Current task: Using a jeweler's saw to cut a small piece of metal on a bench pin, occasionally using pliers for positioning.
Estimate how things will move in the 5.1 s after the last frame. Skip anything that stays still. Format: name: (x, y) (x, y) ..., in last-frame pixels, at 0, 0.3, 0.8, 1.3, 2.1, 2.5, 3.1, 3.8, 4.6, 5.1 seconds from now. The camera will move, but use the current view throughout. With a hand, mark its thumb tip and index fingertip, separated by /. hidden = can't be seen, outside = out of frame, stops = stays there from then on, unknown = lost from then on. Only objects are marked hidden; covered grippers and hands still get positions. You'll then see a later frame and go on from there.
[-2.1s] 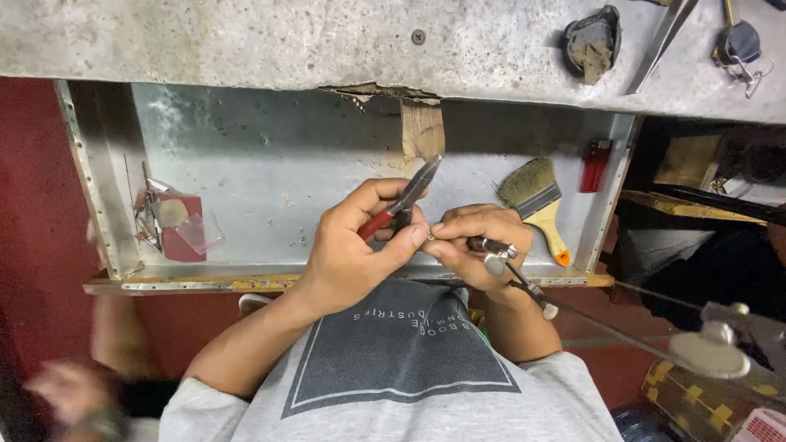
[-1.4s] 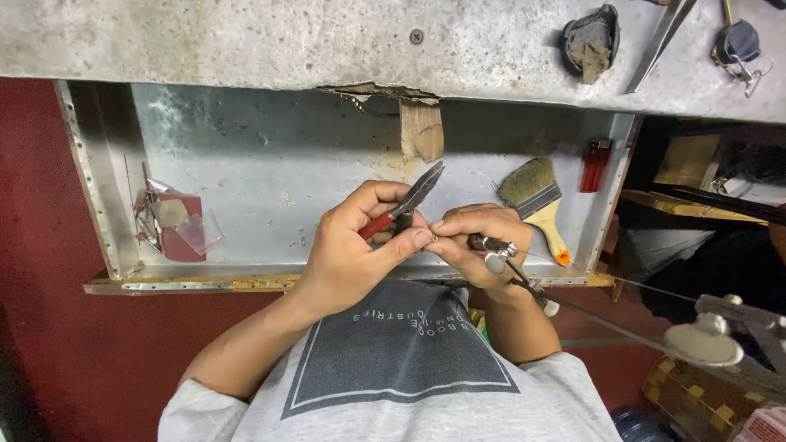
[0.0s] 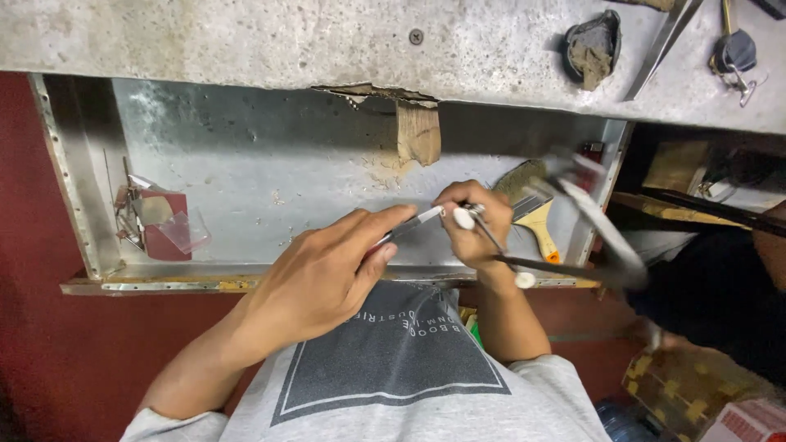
red-handled pliers: (400, 230) (404, 209) (400, 206) (395, 203) (388, 191) (395, 180) stops
jeweler's saw: (553, 239) (474, 213) (462, 212) (451, 211) (449, 192) (463, 183) (480, 186) (470, 188) stops
small metal piece: (442, 210) (435, 190) (430, 185) (426, 177) (417, 169) stops
left hand: (390, 253)/(412, 206) (388, 238)/(409, 188) (384, 233)/(409, 184) (379, 228)/(400, 182) (373, 220)/(390, 171) (374, 216)/(390, 161) (367, 221)/(393, 165) (374, 217)/(390, 159) stops
right hand: (443, 200)/(438, 207) (427, 205)/(421, 202) (427, 195)/(431, 199) (429, 200)/(421, 181) (413, 195)/(413, 197) (407, 184)/(414, 203) (406, 166)/(423, 193) (410, 186)/(415, 208) (409, 187)/(424, 208) (411, 192)/(421, 210)

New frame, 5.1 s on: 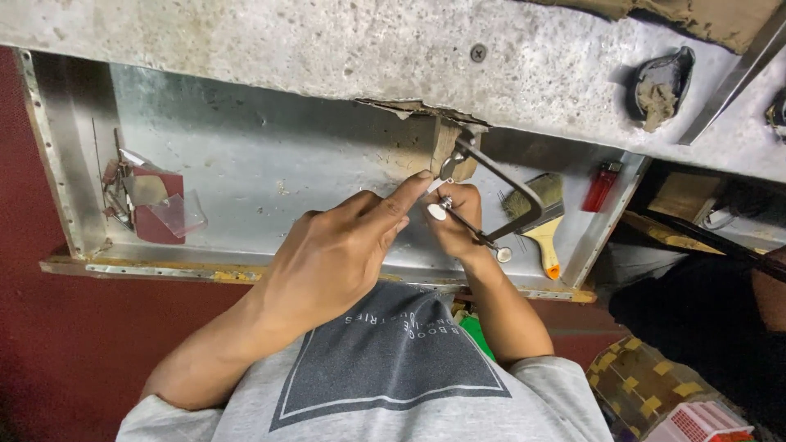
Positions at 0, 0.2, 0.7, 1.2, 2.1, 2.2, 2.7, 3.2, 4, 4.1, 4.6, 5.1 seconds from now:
jeweler's saw: (489, 203) (507, 191) (510, 190) (503, 189) (500, 190) (491, 190) (493, 187) (488, 192) (485, 191) (494, 192) (507, 197) (498, 198)
right hand: (426, 196)/(434, 216) (418, 181)/(415, 169) (421, 188)/(433, 207) (427, 194)/(444, 216) (424, 178)/(444, 195) (434, 199)/(447, 215) (426, 183)/(441, 202) (436, 194)/(453, 216) (435, 190)/(443, 212) (427, 187)/(425, 205) (405, 179)/(412, 198) (400, 177)/(414, 199)

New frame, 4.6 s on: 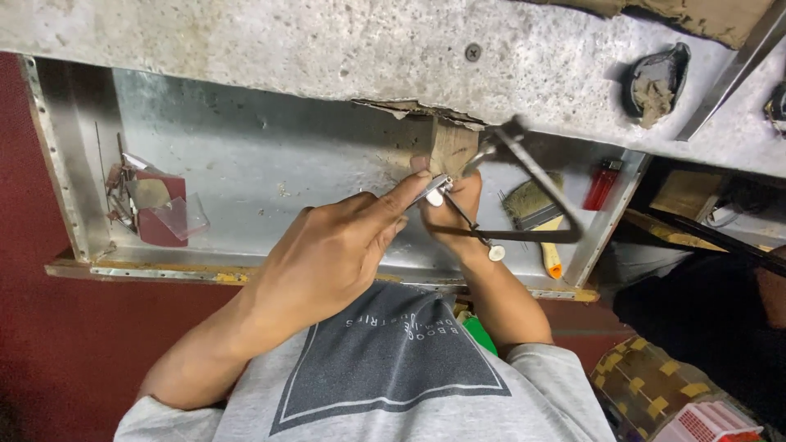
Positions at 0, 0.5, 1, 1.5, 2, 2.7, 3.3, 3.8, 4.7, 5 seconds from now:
red-handled pliers: (425, 192) (426, 190) (426, 190) (424, 192) (432, 224) (446, 270) (451, 265) (449, 261) (434, 207) (430, 194)
jeweler's saw: (506, 196) (497, 197) (491, 196) (489, 194) (560, 233) (642, 335) (639, 339) (632, 310) (482, 207) (479, 194)
small metal piece: (448, 180) (448, 179) (448, 179) (449, 180) (462, 212) (480, 257) (477, 245) (473, 242) (452, 196) (444, 181)
left hand: (395, 232)/(423, 172) (395, 231)/(423, 173) (396, 231)/(423, 171) (395, 231)/(423, 172) (393, 252)/(427, 212) (413, 294)/(451, 255) (420, 295)/(454, 249) (415, 292)/(451, 246) (395, 249)/(427, 197) (392, 240)/(420, 184)
right hand: (405, 180)/(411, 199) (400, 178)/(414, 200) (409, 176)/(429, 202) (423, 175)/(438, 200) (437, 196)/(448, 210) (471, 261)/(469, 244) (476, 250)/(478, 228) (475, 237)/(469, 221) (433, 190)/(430, 197) (430, 181)/(444, 206)

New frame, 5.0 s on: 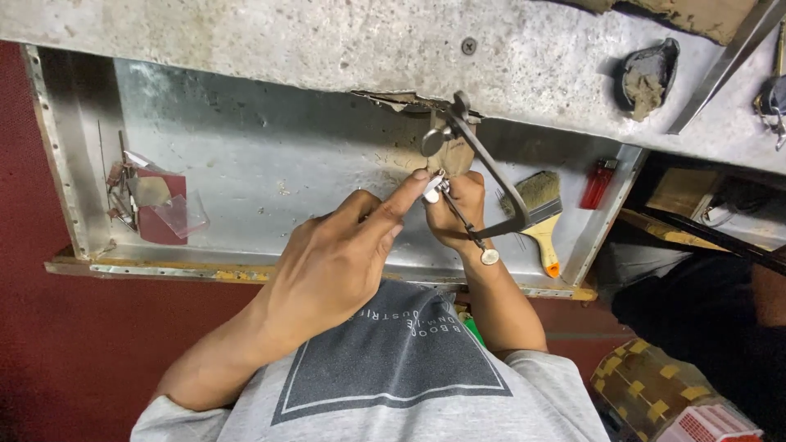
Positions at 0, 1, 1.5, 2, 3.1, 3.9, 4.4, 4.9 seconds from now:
jeweler's saw: (476, 190) (420, 240) (423, 237) (429, 227) (398, 235) (390, 225) (393, 214) (400, 219)
left hand: (391, 232)/(419, 177) (390, 224)/(434, 176) (392, 221)/(430, 176) (378, 225)/(433, 172) (397, 218)/(434, 169) (393, 225)/(432, 172) (387, 231)/(434, 173) (398, 228)/(431, 178)
right hand: (428, 177)/(442, 203) (436, 171)/(446, 189) (431, 174)/(446, 193) (442, 180)/(446, 196) (435, 174)/(435, 178) (442, 180)/(435, 169) (445, 183)/(438, 171) (451, 193)/(441, 184)

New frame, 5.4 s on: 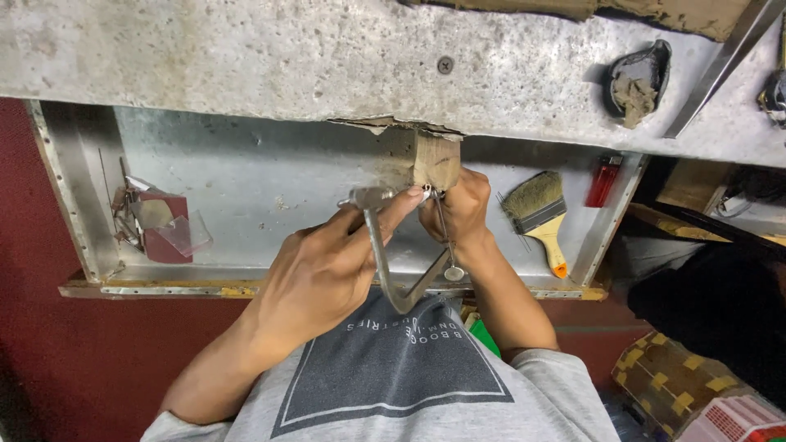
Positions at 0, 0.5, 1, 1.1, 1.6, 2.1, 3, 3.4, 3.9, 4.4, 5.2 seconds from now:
jeweler's saw: (403, 249) (399, 251) (398, 234) (400, 233) (385, 236) (385, 232) (481, 174) (478, 166) (463, 158) (459, 153) (408, 223)
right hand: (440, 188)/(442, 200) (436, 185)/(440, 194) (444, 199)/(434, 187) (450, 202)/(435, 185) (447, 193)/(432, 183) (442, 193)/(428, 173) (408, 190)/(406, 206) (416, 183)/(433, 201) (419, 196)/(427, 206) (420, 195)/(425, 205) (437, 190)/(438, 181)

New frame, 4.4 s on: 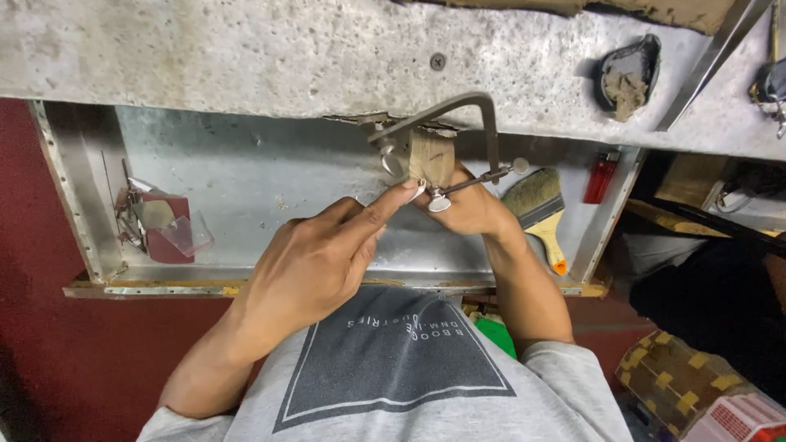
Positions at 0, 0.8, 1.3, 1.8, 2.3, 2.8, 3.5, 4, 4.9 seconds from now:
red-handled pliers: (414, 195) (415, 198) (417, 198) (412, 227) (403, 260) (251, 230) (390, 174) (387, 188) (417, 218)
jeweler's saw: (454, 150) (405, 219) (404, 213) (434, 249) (417, 269) (477, 241) (583, 238) (572, 234) (571, 229)
small metal piece: (422, 183) (422, 184) (423, 186) (435, 215) (436, 243) hidden hidden hidden hidden
left hand: (375, 238)/(406, 187) (370, 246)/(408, 191) (373, 246)/(409, 190) (381, 260)/(404, 229) (366, 282)/(404, 245) (235, 276)/(250, 229) (372, 177)/(378, 173) (377, 198)/(380, 189) (399, 220)/(410, 212)
right hand: (416, 192)/(422, 202) (433, 186)/(434, 178) (443, 190)/(430, 169) (429, 184)/(444, 205) (423, 203)/(449, 225) (454, 206)/(467, 229) (493, 199)/(488, 233) (482, 199)/(484, 232) (487, 194)/(487, 230)

